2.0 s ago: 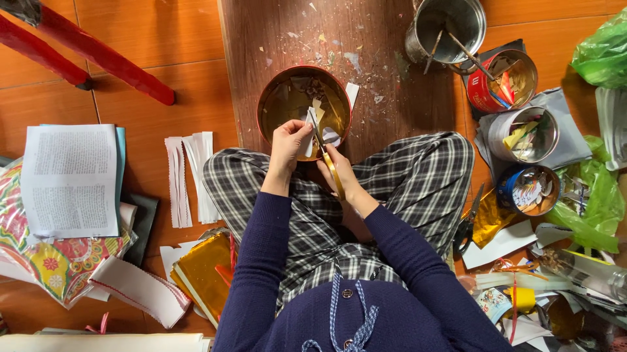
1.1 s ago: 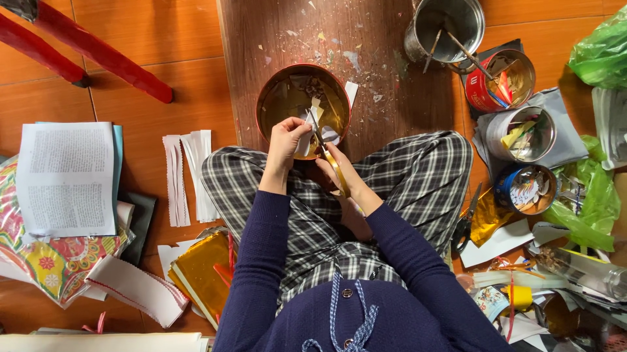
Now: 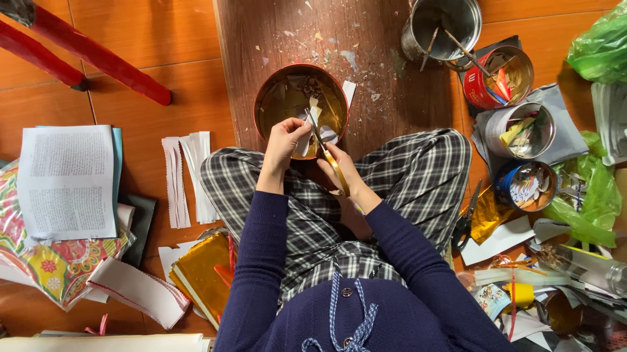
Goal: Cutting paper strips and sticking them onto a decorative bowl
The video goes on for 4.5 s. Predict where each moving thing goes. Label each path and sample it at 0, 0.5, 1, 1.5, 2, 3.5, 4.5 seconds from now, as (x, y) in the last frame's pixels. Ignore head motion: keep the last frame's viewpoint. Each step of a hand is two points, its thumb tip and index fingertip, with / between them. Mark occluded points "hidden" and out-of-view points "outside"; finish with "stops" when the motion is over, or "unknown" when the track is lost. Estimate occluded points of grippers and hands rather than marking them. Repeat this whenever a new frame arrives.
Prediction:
gold-handled scissors: (325, 154) (325, 153) (326, 154) (325, 153) (327, 154) (336, 160) (350, 131)
folded white paper strip: (307, 129) (309, 126) (311, 127) (309, 127) (308, 126) (309, 119) (336, 127)
left hand: (315, 126)/(311, 127) (312, 123)/(309, 125) (314, 123)/(312, 127) (312, 122)/(308, 125) (311, 123)/(308, 125) (314, 116)/(311, 121) (328, 141)/(327, 138)
right hand: (316, 159)/(316, 150) (313, 158)/(312, 142) (319, 158)/(317, 146) (310, 155)/(313, 140) (314, 157)/(314, 150) (316, 148)/(316, 168) (326, 137)/(338, 124)

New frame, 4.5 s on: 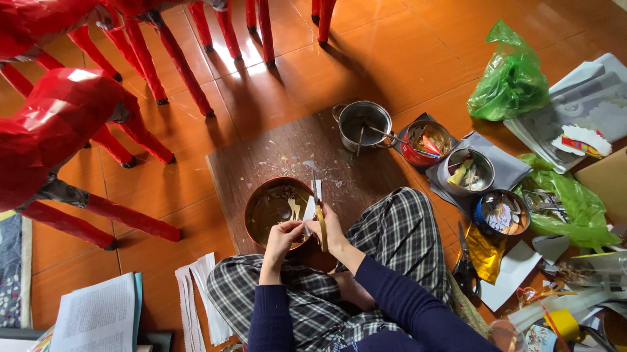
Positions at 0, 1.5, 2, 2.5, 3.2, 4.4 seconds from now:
gold-handled scissors: (319, 212) (309, 236) stops
folded white paper strip: (309, 213) (281, 204) (279, 204) (280, 203) (284, 202) (288, 202)
left hand: (307, 225)/(306, 224) (281, 213)/(282, 214) (280, 213)/(281, 214) (282, 213)/(284, 214) (286, 213)/(288, 213) (289, 215)/(288, 218)
right hand: (302, 223)/(309, 210) (300, 244)/(299, 237) (298, 243)/(297, 235) (296, 242)/(297, 233) (310, 247)/(305, 239) (309, 245)/(304, 237)

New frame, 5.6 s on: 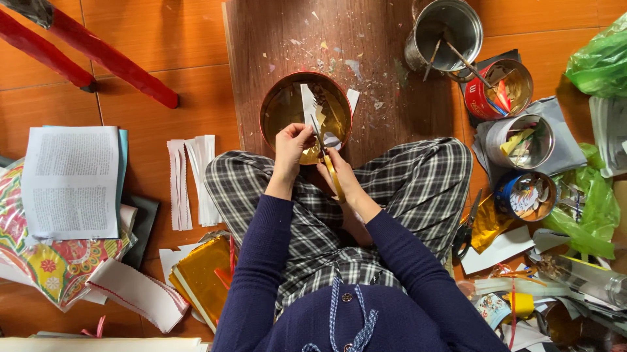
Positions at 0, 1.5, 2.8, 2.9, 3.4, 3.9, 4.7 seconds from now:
gold-handled scissors: (326, 158) (330, 159) (330, 159) (331, 159) (331, 158) (331, 157) (336, 112)
left hand: (311, 125)/(310, 128) (314, 130)/(312, 131) (317, 128)/(315, 131) (317, 127)/(315, 130) (317, 128)/(314, 130) (314, 125)/(311, 125) (309, 114)/(305, 113)
right hand: (318, 164)/(320, 149) (329, 171)/(324, 161) (325, 168)/(324, 154) (321, 166)/(318, 155) (321, 168)/(319, 150) (325, 165)/(321, 152) (321, 119)/(327, 97)

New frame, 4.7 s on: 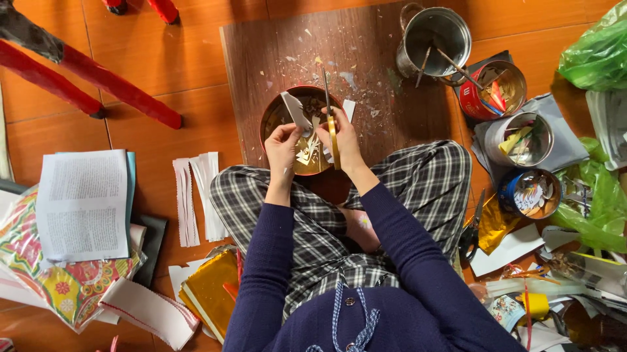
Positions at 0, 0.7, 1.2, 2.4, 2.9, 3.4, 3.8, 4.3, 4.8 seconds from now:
gold-handled scissors: (331, 122) (349, 134) (335, 136) (344, 132) (333, 161) (325, 163) (328, 163) (330, 166) (334, 165)
folded white paper strip: (297, 112) (314, 118) (308, 132) (302, 130) (286, 122) (308, 131) (311, 131) (309, 132) (314, 135)
left hand: (305, 125)/(301, 124) (318, 136)/(314, 135) (310, 128)/(308, 135) (300, 126)/(301, 131) (283, 124)/(283, 129) (306, 133)/(305, 138) (310, 133)/(309, 139) (308, 132)/(307, 137) (296, 123)/(289, 114)
right hand: (317, 129)/(322, 109) (329, 141)/(339, 123) (328, 149)/(331, 130) (331, 145)/(335, 123) (319, 165)/(324, 156) (314, 165)/(320, 160) (321, 171)/(322, 160) (321, 172)/(321, 162) (329, 176)/(324, 155)

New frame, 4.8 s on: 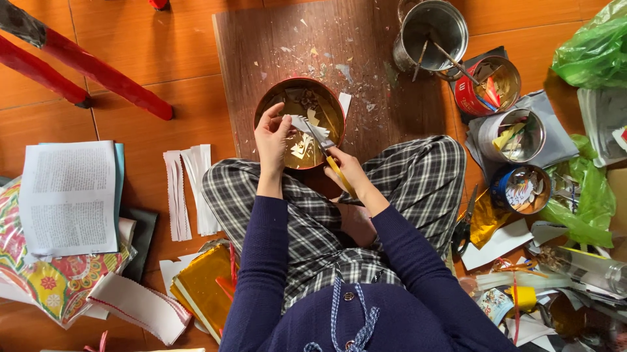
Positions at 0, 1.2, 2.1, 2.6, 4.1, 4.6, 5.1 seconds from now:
gold-handled scissors: (328, 157) (324, 156) (328, 157) (327, 160) (339, 169) (349, 152) (355, 147)
folded white paper strip: (308, 127) (322, 125) (321, 134) (315, 131) (299, 162) (328, 160) (350, 167)
left hand: (289, 115)/(283, 105) (307, 127)/(305, 126) (306, 127)/(303, 129) (301, 123)/(298, 126) (315, 150)/(315, 148) (328, 151)/(326, 148) (343, 169)/(341, 161)
right hand: (323, 169)/(318, 147) (319, 164)/(317, 152) (323, 165)/(319, 156) (322, 167)/(319, 150) (338, 179)/(336, 172) (338, 160)/(343, 144) (348, 159)/(354, 134)

